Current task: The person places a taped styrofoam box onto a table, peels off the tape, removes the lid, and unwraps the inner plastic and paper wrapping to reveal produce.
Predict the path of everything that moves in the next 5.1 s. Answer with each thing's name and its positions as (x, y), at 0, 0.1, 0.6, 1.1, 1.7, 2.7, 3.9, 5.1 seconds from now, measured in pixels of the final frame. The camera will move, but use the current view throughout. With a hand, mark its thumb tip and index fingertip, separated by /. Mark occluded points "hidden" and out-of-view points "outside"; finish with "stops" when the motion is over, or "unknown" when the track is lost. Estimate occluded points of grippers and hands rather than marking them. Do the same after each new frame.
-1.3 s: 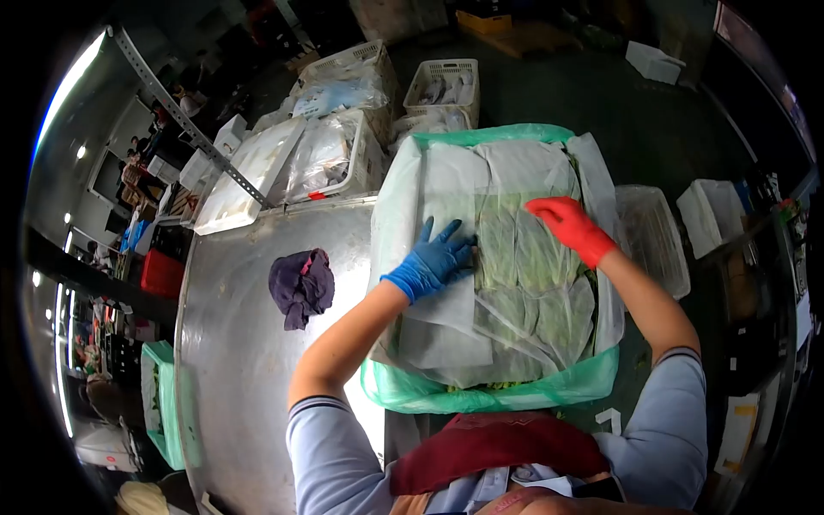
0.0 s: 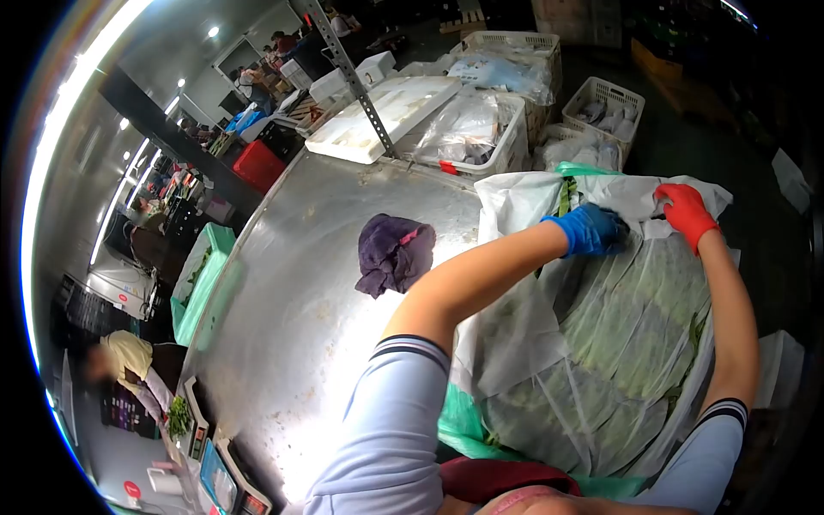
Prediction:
translucent white cover sheet: (612, 341) (612, 341) (612, 341) (612, 341) (592, 327) (753, 294) (711, 145) hidden
white paper liner: (605, 196) (620, 188) (610, 180) (500, 296) (486, 266) (471, 275) stops
left hand: (614, 245)/(619, 231) (614, 221)/(623, 202) (588, 162)/(576, 151) (575, 233)/(576, 216) (429, 349)/(422, 344) (517, 370)/(530, 347) (533, 387)/(560, 368) (595, 458)/(597, 441)
right hand: (666, 206)/(662, 196) (668, 195)/(664, 177) (711, 219)/(712, 219) (661, 281)/(660, 257) (584, 399)/(580, 362) unknown

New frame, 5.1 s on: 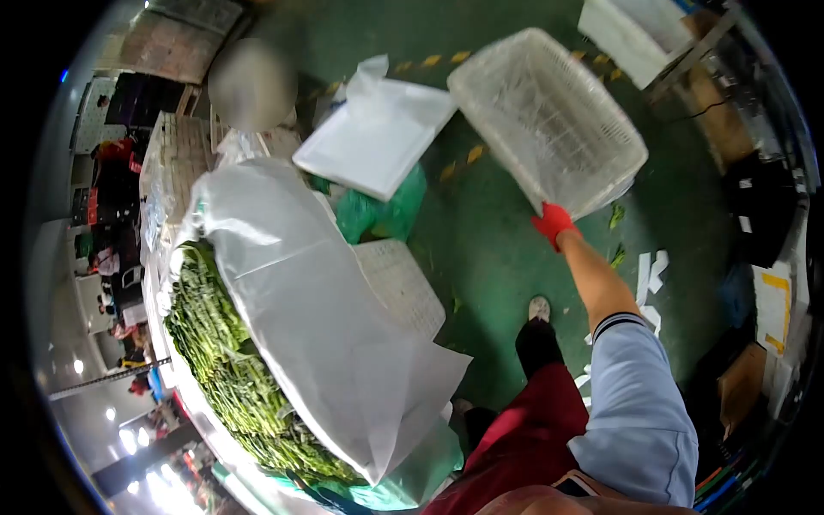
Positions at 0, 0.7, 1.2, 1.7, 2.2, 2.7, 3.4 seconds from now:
empty plastic-lined white crate: (547, 122) (534, 185) (505, 235) (413, 447) outside outside hidden
left hand: (328, 478)/(310, 469) (324, 476)/(302, 469) (330, 490)/(305, 484) outside (282, 505)/(269, 504) (225, 457)/(214, 447) (234, 459)/(226, 455)
right hand: (536, 218)/(545, 207) (527, 277)/(525, 275) (495, 321)/(500, 300) (477, 450)/(485, 426) (292, 509)/(280, 504) (245, 456)/(215, 442) (229, 442)/(211, 426)

